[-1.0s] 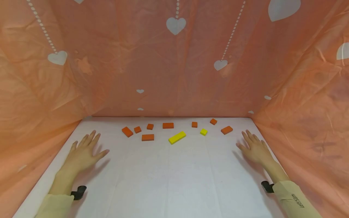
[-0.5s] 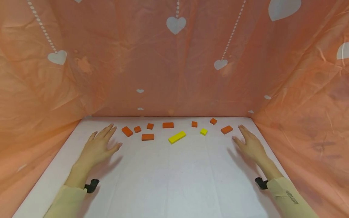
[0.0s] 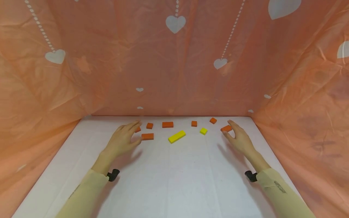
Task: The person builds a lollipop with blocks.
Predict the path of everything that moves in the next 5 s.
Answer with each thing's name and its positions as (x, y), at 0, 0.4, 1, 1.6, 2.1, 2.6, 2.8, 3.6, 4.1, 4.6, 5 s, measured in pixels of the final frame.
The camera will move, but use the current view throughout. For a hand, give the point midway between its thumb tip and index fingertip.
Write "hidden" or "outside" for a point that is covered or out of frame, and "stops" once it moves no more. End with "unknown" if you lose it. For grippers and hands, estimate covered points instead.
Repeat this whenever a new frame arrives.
long yellow block: (177, 137) (177, 137) (177, 137) (177, 136) (177, 136) (172, 147) (170, 155) (163, 166) (165, 166) stops
small yellow square block: (203, 131) (203, 131) (203, 131) (203, 131) (202, 131) (200, 134) (199, 136) (183, 155) (182, 154) (178, 149) (172, 151)
left hand: (139, 131) (158, 130) (172, 134) (174, 138) (174, 138) (168, 149) (165, 157) (160, 169) stops
right hand: (224, 127) (211, 126) (203, 130) (201, 132) (202, 131) (199, 134) (198, 137) (181, 154) (181, 154) (177, 149) (171, 151)

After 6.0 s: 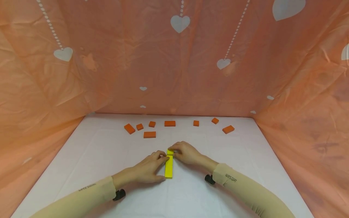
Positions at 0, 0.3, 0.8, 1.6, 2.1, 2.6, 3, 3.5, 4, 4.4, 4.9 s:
orange rectangular block: (149, 134) (149, 134) (149, 134) (149, 134) (149, 134) (149, 134) (150, 135) (150, 135) (156, 133) (166, 140) (170, 145)
right hand: (169, 152) (169, 153) (168, 153) (168, 153) (171, 154) (168, 161) stops

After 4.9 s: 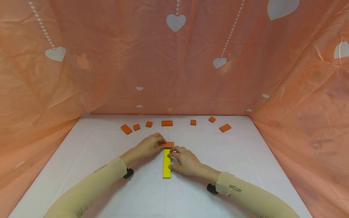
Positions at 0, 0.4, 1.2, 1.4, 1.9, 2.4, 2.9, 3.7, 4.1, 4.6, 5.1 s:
small orange square block: (136, 127) (136, 127) (136, 127) (136, 127) (136, 127) (136, 127) (136, 127) (137, 127) (136, 127) (148, 131) (161, 137)
left hand: (163, 147) (163, 148) (163, 149) (163, 148) (163, 149) (161, 143) (141, 126) (133, 128) (133, 128) (145, 131) (158, 138)

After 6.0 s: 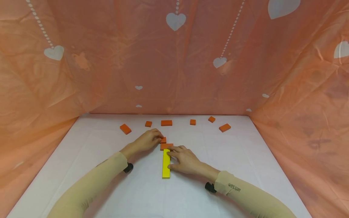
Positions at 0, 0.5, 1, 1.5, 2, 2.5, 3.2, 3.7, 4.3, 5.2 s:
small orange square block: (193, 122) (193, 122) (193, 122) (193, 122) (193, 122) (193, 122) (193, 122) (193, 122) (193, 122) (176, 136)
left hand: (160, 140) (162, 141) (162, 141) (162, 141) (162, 142) (163, 144) (165, 148) (167, 156) unknown
right hand: (166, 161) (166, 161) (166, 161) (166, 161) (166, 161) (166, 161) (171, 146) (190, 124) (191, 123) (174, 136)

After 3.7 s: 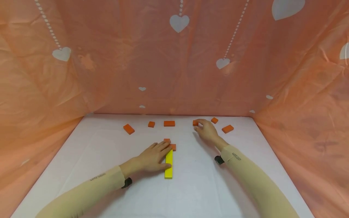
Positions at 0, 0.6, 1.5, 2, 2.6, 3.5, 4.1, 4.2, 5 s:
small orange square block: (195, 123) (196, 123) (179, 136) (174, 140) stops
right hand: (193, 124) (194, 123) (177, 136) (173, 140) (172, 140) (171, 140) (170, 150) (169, 152) (169, 156)

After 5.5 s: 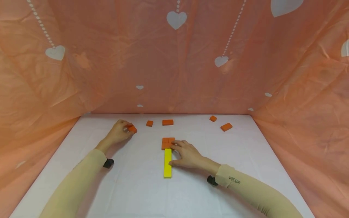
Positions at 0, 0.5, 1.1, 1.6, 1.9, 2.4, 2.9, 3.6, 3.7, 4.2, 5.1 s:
orange rectangular block: (132, 128) (153, 136) (158, 138) stops
orange rectangular block: (226, 127) (226, 127) (226, 127) (226, 127) (226, 127) (226, 127) (226, 127) (226, 127) (226, 127) (226, 127) (193, 132)
left hand: (130, 130) (151, 137) (155, 140) (157, 139) (157, 139) (157, 139) (159, 140) (167, 154) (167, 154) unknown
right hand: (167, 155) (167, 155) (167, 155) (167, 155) (167, 155) (167, 155) (175, 141) (221, 126) (223, 127) (225, 127) (192, 132)

